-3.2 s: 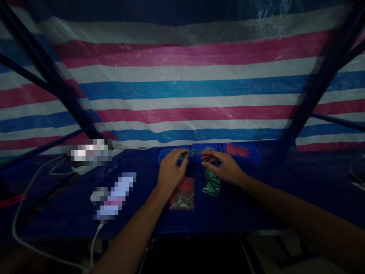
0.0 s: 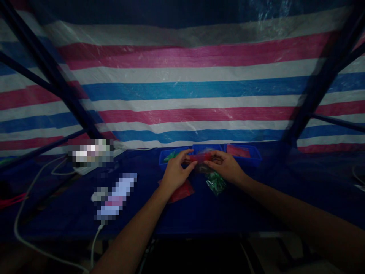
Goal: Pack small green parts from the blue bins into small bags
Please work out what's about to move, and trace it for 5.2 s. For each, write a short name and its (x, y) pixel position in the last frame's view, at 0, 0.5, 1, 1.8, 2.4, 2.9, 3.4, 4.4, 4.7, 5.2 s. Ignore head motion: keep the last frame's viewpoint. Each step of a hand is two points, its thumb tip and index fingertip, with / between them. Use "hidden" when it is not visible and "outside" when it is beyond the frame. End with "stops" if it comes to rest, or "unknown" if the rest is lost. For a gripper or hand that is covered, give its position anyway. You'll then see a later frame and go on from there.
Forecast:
pink zip bag of metal parts: (200, 164) (200, 164) (203, 158) (201, 162) (199, 160) (202, 157) (235, 137) (231, 150) (234, 148) (238, 145)
small clear bag of green parts: (216, 184) (216, 184) (216, 184) (216, 184) (216, 184) (216, 184) (216, 184) (216, 184) (216, 184) (213, 175)
left hand: (196, 162)/(195, 151) (194, 161)/(194, 151) (203, 167)/(202, 158) (196, 160)/(198, 154) (196, 160)/(200, 159) (197, 162)/(195, 150) (196, 163)/(198, 153) (198, 164)/(201, 162) stops
right hand: (205, 163)/(205, 158) (206, 163)/(206, 158) (207, 159)/(210, 155) (205, 162)/(205, 160) (207, 158)/(204, 159) (208, 157)/(205, 156) (236, 135)/(236, 123) (230, 154)/(231, 157) (218, 170)/(214, 158) (208, 180)/(204, 174)

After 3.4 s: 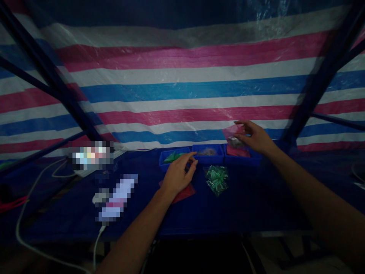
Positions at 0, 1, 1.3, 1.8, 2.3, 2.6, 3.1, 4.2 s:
pink zip bag of metal parts: (235, 137) (232, 150) (234, 148) (239, 145) (239, 145) (239, 145) (239, 145) (238, 149)
small clear bag of green parts: (217, 183) (217, 183) (217, 183) (213, 176) (211, 168) (206, 165) (203, 164) (200, 163)
left hand: (197, 163)/(199, 153) (199, 165)/(202, 162) (199, 165)/(202, 162) (199, 165)/(203, 163) (206, 175)/(207, 154) (202, 169)/(202, 152) (200, 168)/(201, 153) (198, 166)/(201, 160)
right hand: (237, 135)/(236, 123) (230, 154)/(232, 157) (219, 170)/(214, 159) (209, 181)/(205, 174) (205, 169)/(204, 163) (207, 166)/(203, 158) (208, 165)/(205, 153) (235, 150)/(236, 148)

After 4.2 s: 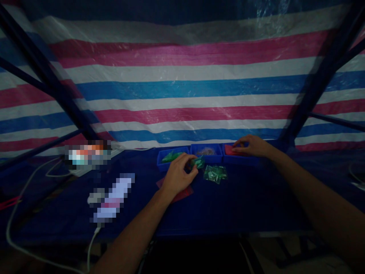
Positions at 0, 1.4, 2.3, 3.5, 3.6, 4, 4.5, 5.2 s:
left hand: (196, 166)/(199, 160) (196, 166)/(199, 160) (196, 167)/(200, 160) (200, 166)/(200, 159) (200, 165)/(199, 159) (205, 172)/(207, 159) (201, 167)/(198, 150) (197, 163)/(196, 150)
right hand: (234, 150)/(235, 148) (236, 147)/(234, 137) (231, 144)/(232, 147) (203, 168)/(204, 157) (204, 167)/(205, 157) (205, 161)/(206, 155) (204, 165)/(202, 160) (205, 159)/(203, 166)

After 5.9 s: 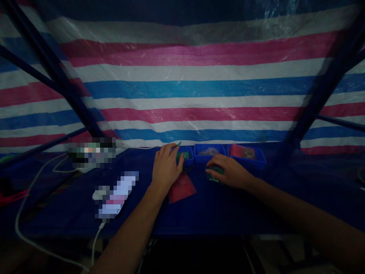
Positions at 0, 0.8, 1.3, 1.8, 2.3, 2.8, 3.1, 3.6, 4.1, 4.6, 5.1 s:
small clear bag of green parts: (214, 174) (208, 167) (206, 163) (205, 163) (208, 163) (207, 163) (210, 168) (211, 167) (207, 162) (204, 161) (207, 166)
left hand: (184, 155)/(184, 147) (208, 173)/(208, 156) (207, 169)/(205, 153) (202, 165)/(206, 158) (209, 176)/(211, 161) (203, 164)/(203, 156) (207, 167)/(210, 160) (210, 173)/(211, 164) (210, 172)/(210, 160) (203, 165)/(204, 155) (203, 169)/(208, 161)
right hand: (208, 173)/(207, 168) (209, 165)/(204, 163) (209, 165)/(208, 156) (208, 164)/(206, 162) (211, 159)/(210, 156) (210, 160)/(209, 157) (210, 163)/(208, 155) (212, 160)/(212, 158) (211, 159)/(209, 155) (209, 162)/(209, 166) (211, 158)/(216, 168)

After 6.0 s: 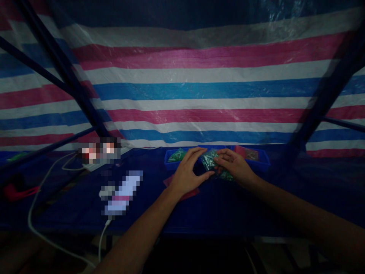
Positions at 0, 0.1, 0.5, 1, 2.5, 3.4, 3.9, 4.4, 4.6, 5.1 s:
small clear bag of green parts: (210, 160) (209, 160) (207, 160) (205, 163) (187, 157) hidden hidden hidden hidden hidden
small clear bag with a few green parts: (226, 176) (226, 176) (226, 176) (226, 176) hidden (211, 163) stops
left hand: (213, 173)/(210, 152) (213, 174)/(213, 156) (206, 165)/(210, 160) (207, 167)/(206, 149) (192, 159)/(193, 156) (209, 170)/(211, 157) (208, 167)/(210, 165) (207, 167)/(207, 161) (207, 169)/(210, 161) (207, 169)/(210, 159)
right hand: (215, 160)/(216, 155) (215, 159)/(214, 151) (216, 160)/(211, 158) (213, 164)/(212, 164) (215, 178)/(208, 177) (213, 166)/(212, 162) (212, 169)/(211, 162) (211, 169)/(210, 162) stops

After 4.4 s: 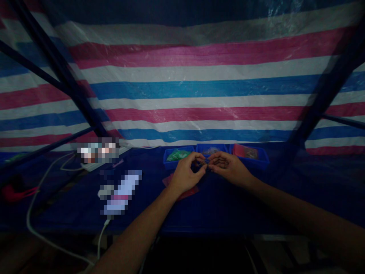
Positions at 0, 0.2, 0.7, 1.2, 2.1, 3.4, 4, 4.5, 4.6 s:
left hand: (205, 166)/(206, 160) (205, 168)/(208, 160) (206, 167)/(209, 158) (205, 167)/(209, 157) (207, 167)/(209, 157) (206, 164)/(206, 155) (205, 161)/(208, 160) (205, 170)/(206, 152) (204, 169)/(205, 152)

